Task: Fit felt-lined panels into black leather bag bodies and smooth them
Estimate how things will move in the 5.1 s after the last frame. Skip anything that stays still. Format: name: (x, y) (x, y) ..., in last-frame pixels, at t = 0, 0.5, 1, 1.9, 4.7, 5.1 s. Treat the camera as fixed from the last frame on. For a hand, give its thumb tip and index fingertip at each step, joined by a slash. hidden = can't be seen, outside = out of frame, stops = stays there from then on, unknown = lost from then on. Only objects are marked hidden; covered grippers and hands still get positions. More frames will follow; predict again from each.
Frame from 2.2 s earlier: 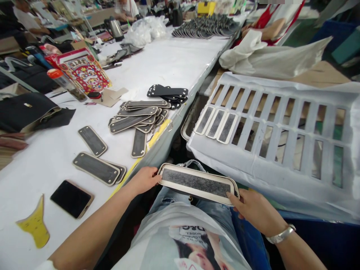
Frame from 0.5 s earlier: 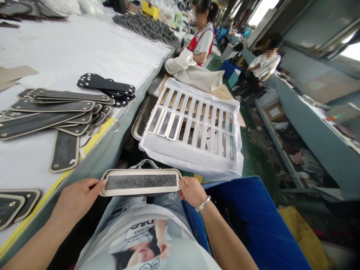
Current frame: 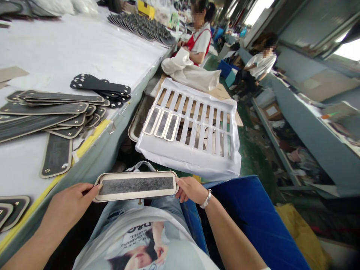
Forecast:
right hand: (175, 179)/(176, 193) (178, 179)/(177, 189) (176, 177)/(176, 189) (169, 184)/(175, 191) (168, 179)/(177, 186) (172, 179)/(177, 191)

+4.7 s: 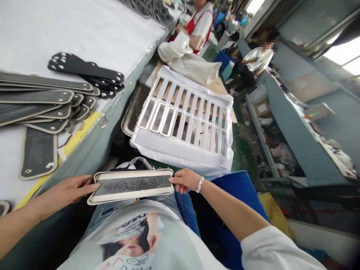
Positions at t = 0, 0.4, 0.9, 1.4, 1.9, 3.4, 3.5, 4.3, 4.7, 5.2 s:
black leather bag with grey felt-lined panel: (133, 185) (133, 187) (138, 186) (137, 185) (139, 190) (140, 194) (142, 193) (138, 190) (141, 192) (136, 192)
right hand: (168, 178)/(176, 185) (171, 179)/(176, 190) (164, 184)/(175, 187) (167, 181)/(175, 187) (172, 176)/(168, 172) (171, 183)/(168, 181) (171, 184)/(168, 182) (156, 173)/(156, 175) (151, 177)/(151, 178) (149, 177)/(151, 181)

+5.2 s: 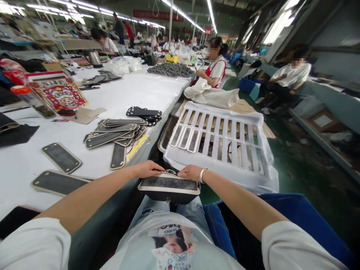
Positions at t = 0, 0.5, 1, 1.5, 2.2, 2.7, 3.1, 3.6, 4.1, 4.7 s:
left hand: (161, 173)/(166, 172) (158, 176)/(166, 175) (149, 172)/(155, 171) (149, 174)/(155, 174) (144, 171)/(150, 171) (147, 174)/(152, 174) (154, 180)/(159, 172) (185, 192)/(185, 194) (185, 193)/(184, 196) (182, 189)/(183, 190)
right hand: (178, 175)/(179, 180) (168, 175)/(165, 175) (164, 172)/(162, 173) (160, 172)/(159, 173) (153, 170)/(150, 172) (166, 172)/(162, 173) (190, 171)/(185, 168) (195, 195)/(193, 195) (196, 193)/(193, 196) (195, 191)/(196, 183)

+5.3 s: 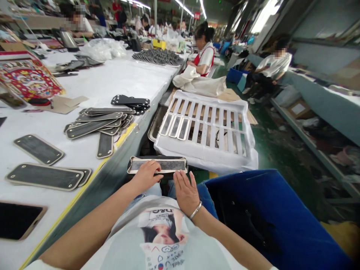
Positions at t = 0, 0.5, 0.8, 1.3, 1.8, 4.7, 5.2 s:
black leather bag with grey felt-lined panel: (158, 165) (157, 165) (158, 164) (159, 166) (157, 165) (148, 166) (158, 165)
yellow plastic scraper: hidden hidden hidden hidden outside hidden (214, 163)
left hand: (163, 175)/(161, 173) (161, 171)/(160, 175) (151, 173)/(149, 173) (149, 170)/(148, 172) (133, 171)/(132, 174) (142, 180)/(142, 167) (171, 175)/(172, 156)
right hand: (178, 186)/(173, 175) (167, 186)/(166, 172) (164, 188)/(165, 172) (154, 188)/(157, 169) (145, 186)/(146, 167) (196, 143)/(188, 145) (219, 166)/(210, 170)

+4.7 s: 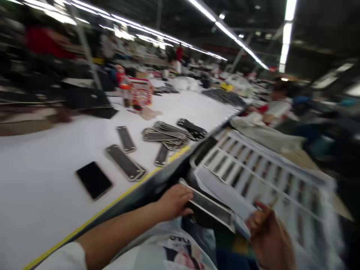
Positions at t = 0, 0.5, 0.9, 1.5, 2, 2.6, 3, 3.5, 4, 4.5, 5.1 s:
yellow plastic scraper: (269, 211) (312, 268) (271, 245) (254, 221) (252, 217) (251, 220) (250, 221) (255, 233) (277, 260) (285, 257) (262, 260)
left hand: (195, 215)/(195, 199) (214, 224)/(221, 202) (224, 229)/(226, 204) (225, 232)/(231, 217) (227, 232)/(234, 205) (226, 233)/(231, 205) (227, 233)/(233, 206) (229, 235)/(233, 213) (227, 236)/(234, 213) (224, 236)/(239, 222) (234, 235)/(246, 213)
right hand: (280, 220)/(263, 213) (294, 263)/(272, 257) (259, 236)/(254, 251) (245, 213)/(244, 223) (241, 207)/(240, 216) (239, 207)/(240, 217) (240, 209)/(240, 218) (243, 217)/(243, 230) (261, 246)/(256, 263) (270, 248)/(261, 246) (254, 257)/(255, 258)

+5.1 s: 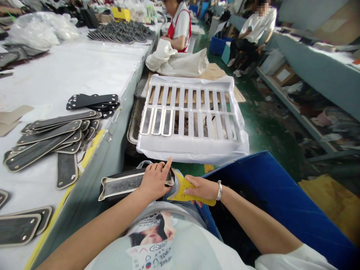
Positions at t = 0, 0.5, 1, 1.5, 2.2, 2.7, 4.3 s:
black leather bag with grey felt-lined panel: (137, 183) (136, 183) (134, 184) (133, 183) (133, 186) (131, 184) (130, 185)
yellow plastic scraper: (187, 191) (181, 185) (179, 184) (178, 183) (197, 173) (182, 161) (159, 169)
left hand: (170, 184)/(172, 159) (165, 182)/(175, 162) (165, 198)/(169, 163) (165, 196)/(168, 161) (163, 188)/(163, 164) (162, 186)/(164, 167) (157, 193)/(158, 171)
right hand: (183, 191)/(187, 188) (178, 186)/(180, 185) (176, 185)/(178, 185) (173, 185)/(175, 186) (188, 170)/(187, 172) (172, 157)/(173, 157) (155, 165)/(153, 171)

